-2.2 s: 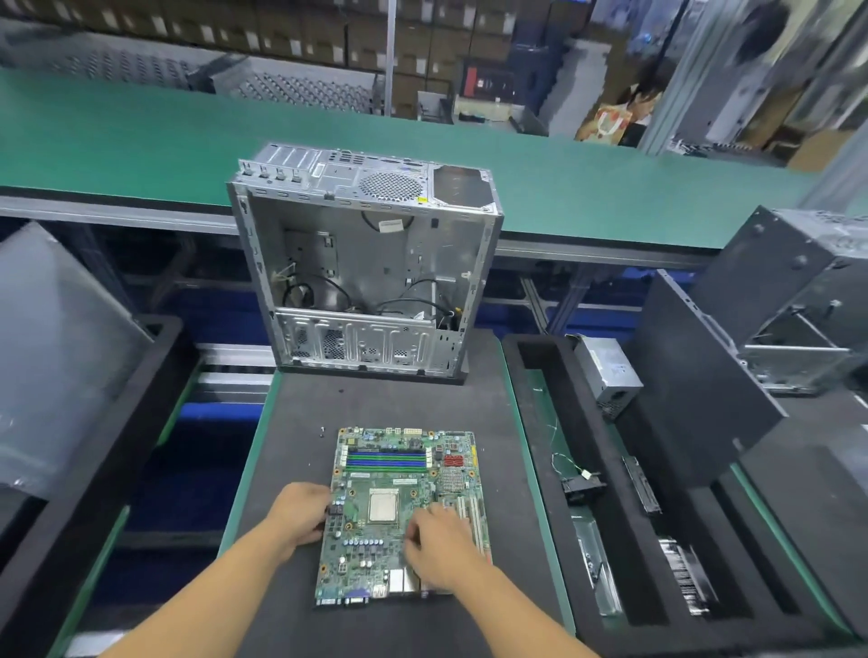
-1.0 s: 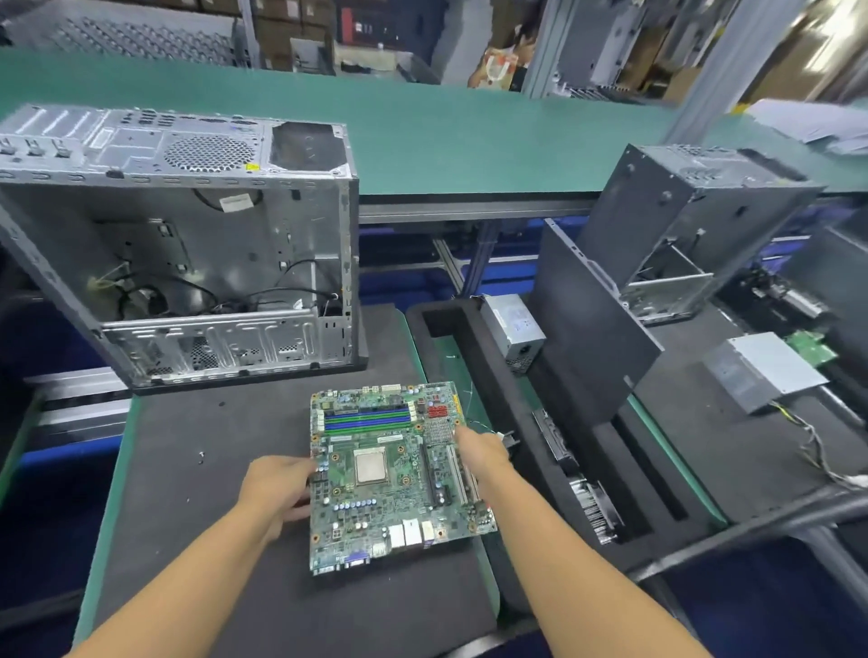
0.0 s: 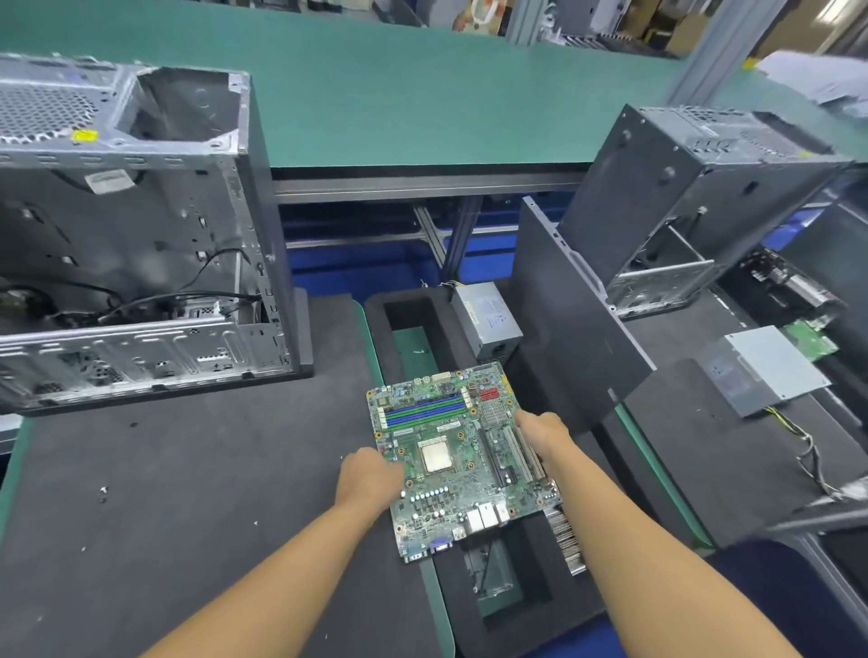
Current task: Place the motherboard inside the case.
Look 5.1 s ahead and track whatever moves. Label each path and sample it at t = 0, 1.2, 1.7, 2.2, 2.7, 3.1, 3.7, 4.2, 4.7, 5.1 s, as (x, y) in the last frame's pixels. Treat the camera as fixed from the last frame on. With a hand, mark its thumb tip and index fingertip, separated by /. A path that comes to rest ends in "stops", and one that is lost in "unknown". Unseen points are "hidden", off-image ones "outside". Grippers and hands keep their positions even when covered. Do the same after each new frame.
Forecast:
open metal computer case: (119, 244) (119, 244) (119, 244) (119, 244) (119, 244) (119, 244) (119, 244) (119, 244) (132, 250) (118, 313)
small screw: (103, 491) (116, 484) (270, 419) (350, 390) (352, 396) (352, 396) (352, 396) hidden hidden hidden
small dark screw: (132, 426) (132, 426) (132, 426) (132, 426) (120, 416) (229, 400) (348, 380) hidden hidden hidden
left hand: (391, 463)/(383, 480) (110, 492)/(117, 484) (266, 431)/(276, 425) (338, 406)/(351, 387) (149, 422)/(129, 413) (224, 410)/(229, 404) (343, 386)/(353, 374) (88, 377)/(79, 373) outside outside
right hand: (515, 411)/(534, 425) (280, 432)/(273, 442) (346, 424)/(338, 431) (369, 433)/(360, 433) (291, 439)/(276, 440) (316, 439)/(304, 438) (377, 422)/(368, 421) (279, 352)/(308, 329) (273, 292)/(280, 279) (279, 296)/(289, 292)

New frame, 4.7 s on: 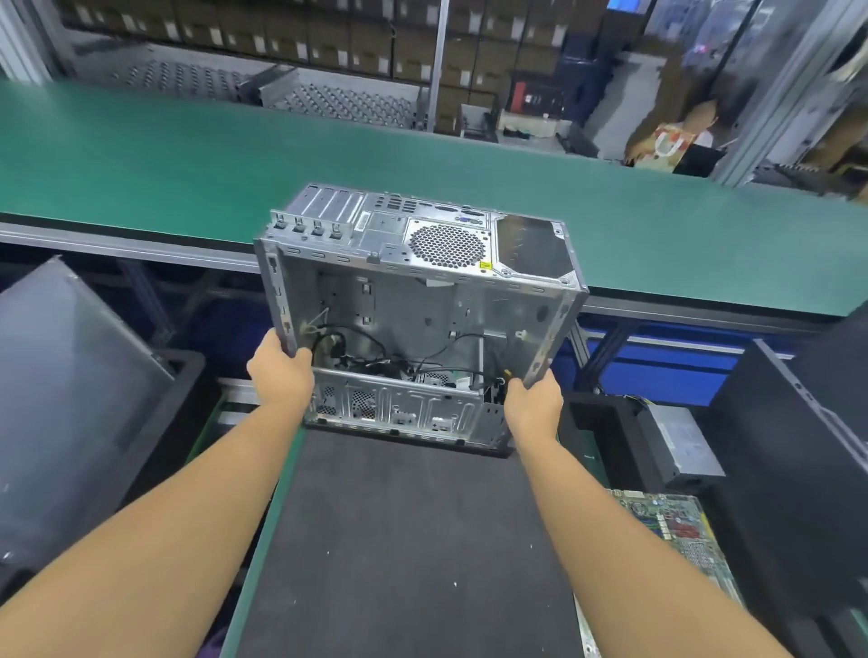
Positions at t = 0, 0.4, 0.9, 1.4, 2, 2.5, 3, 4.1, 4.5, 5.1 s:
open metal computer case: (418, 326) (407, 376) (366, 527) (352, 552) (349, 527) (344, 521) (349, 536) (363, 554) (338, 555) (338, 556)
left hand: (297, 353)/(297, 348) (273, 356)/(267, 362) (229, 475)/(212, 478) (218, 521)/(210, 519) (219, 463)/(217, 431) (328, 388)/(312, 382) (312, 441)/(245, 402) (320, 559)/(235, 488) (301, 517)/(296, 430) (239, 489)/(166, 444)
right hand: (519, 382)/(523, 372) (536, 390)/(541, 388) (510, 479)/(511, 477) (489, 507)/(486, 502) (476, 550)/(479, 528) (476, 565)/(498, 582) (478, 439)/(479, 405) (507, 521)/(501, 439) (491, 615)/(503, 562) (504, 467)/(505, 456)

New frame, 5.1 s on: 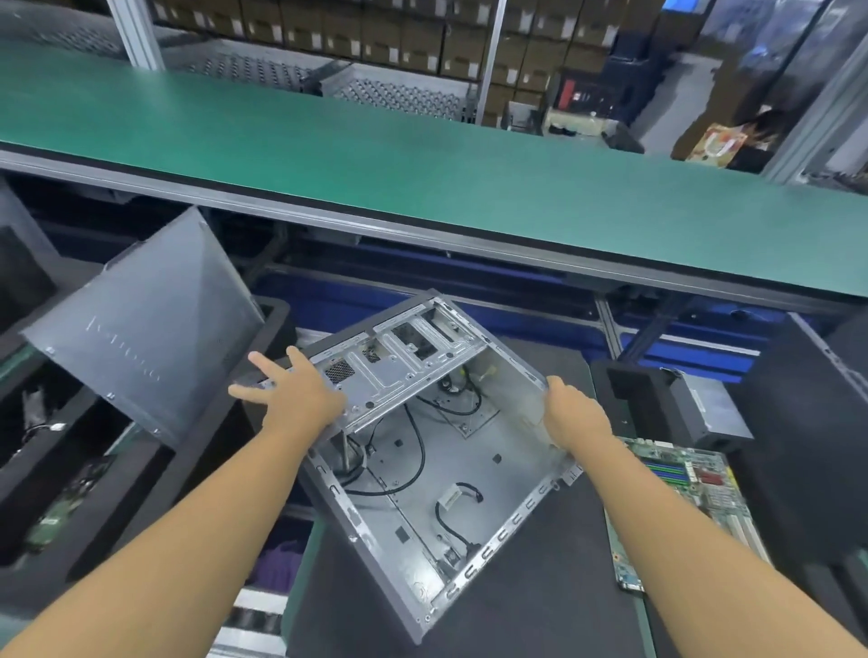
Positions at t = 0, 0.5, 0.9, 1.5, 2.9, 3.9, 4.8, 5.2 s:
green motherboard: (685, 502) (685, 502) (685, 502) (685, 502) (685, 502) (685, 502) (693, 505) (709, 444)
open metal computer case: (414, 448) (445, 448) (453, 456) (481, 464) stops
left hand: (339, 389)/(285, 349) (364, 338)/(342, 320) (369, 373)/(375, 346) (400, 373)/(384, 335) (409, 501)/(401, 511) (668, 455)/(661, 468) (674, 449)/(676, 454) (568, 428)/(575, 433)
right hand: (552, 395)/(552, 390) (575, 471)/(586, 473) (578, 490)/(583, 485) (611, 502)/(613, 498) (428, 487)/(426, 485) (700, 470)/(680, 462) (714, 563)/(716, 548) (742, 510)/(741, 490)

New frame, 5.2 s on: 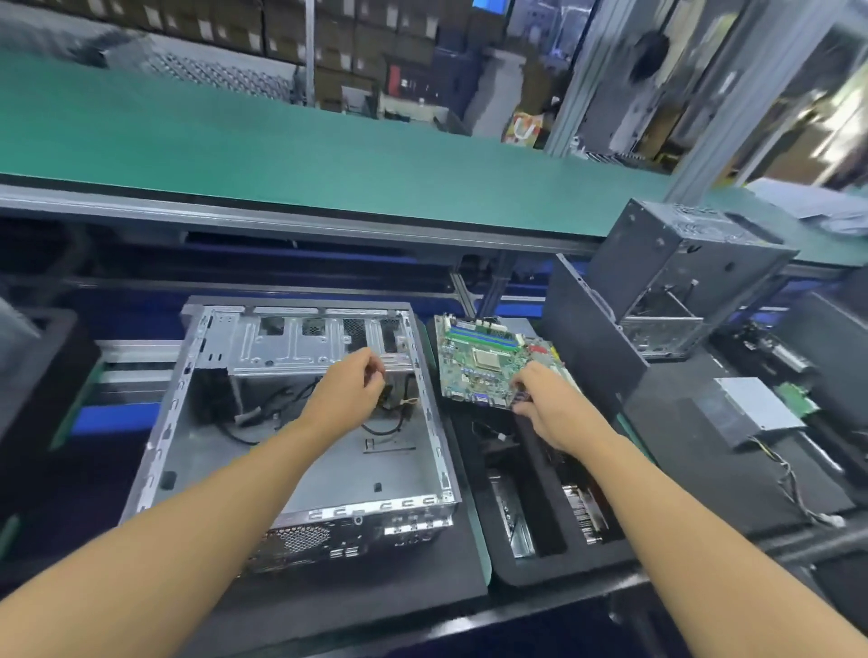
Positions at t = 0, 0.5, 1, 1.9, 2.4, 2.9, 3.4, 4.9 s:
green motherboard: (496, 364) (352, 389) (268, 423) (307, 479) (307, 465) (308, 452) (326, 459) (332, 451)
left hand: (377, 372)/(383, 376) (251, 419)/(276, 424) (207, 405)/(215, 405) (288, 423)/(294, 411) (283, 416)/(283, 395) (267, 411)/(274, 419) (246, 406)/(252, 415) (229, 536)/(247, 544)
right hand: (514, 405)/(513, 390) (397, 414)/(387, 388) (306, 445)/(303, 409) (328, 509)/(328, 481) (323, 497)/(325, 468) (324, 477)/(326, 454) (343, 495)/(344, 472) (334, 510)/(337, 487)

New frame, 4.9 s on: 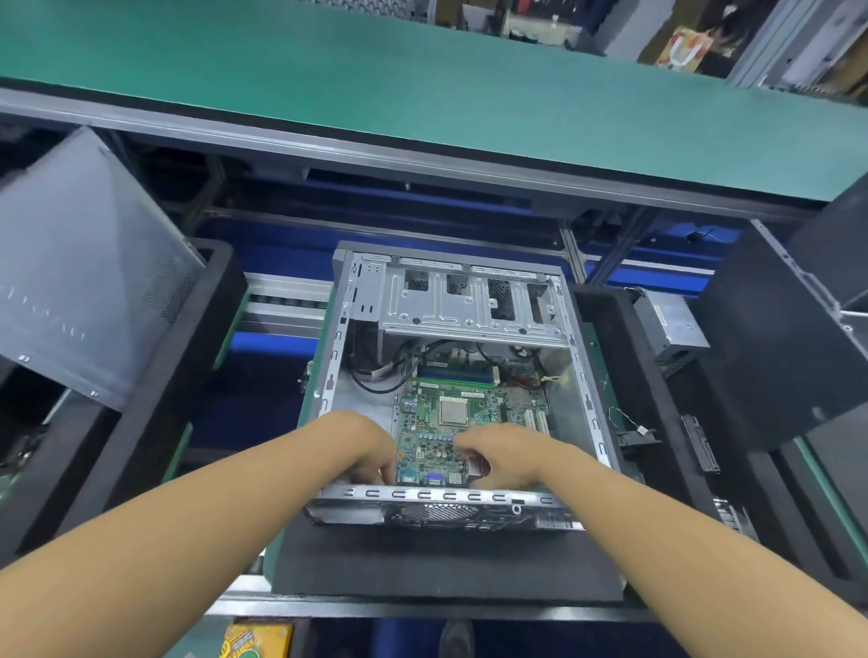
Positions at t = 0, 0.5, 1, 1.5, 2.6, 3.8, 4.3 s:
green motherboard: (469, 419) (467, 419) (469, 426) (471, 432) (473, 439) (472, 444) (476, 453)
left hand: (377, 489)/(390, 498) (386, 452)/(376, 461) (392, 423)/(396, 425) (414, 428)/(395, 426) (424, 400)/(404, 394) (472, 513)/(470, 511) (459, 413)/(456, 418)
right hand: (471, 481)/(476, 460) (478, 485)/(458, 464) (473, 471)/(454, 469) (466, 478)/(455, 475) (487, 499)/(479, 495) (497, 510)/(499, 512) (493, 511)/(501, 515)

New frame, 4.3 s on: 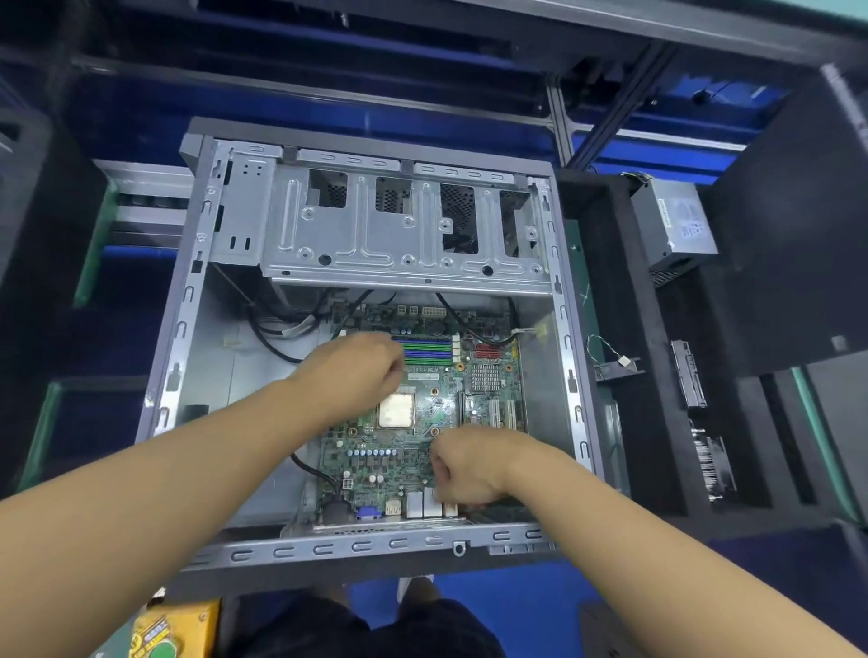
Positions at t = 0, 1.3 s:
left hand: (399, 365)/(397, 369) (372, 340)/(346, 327)

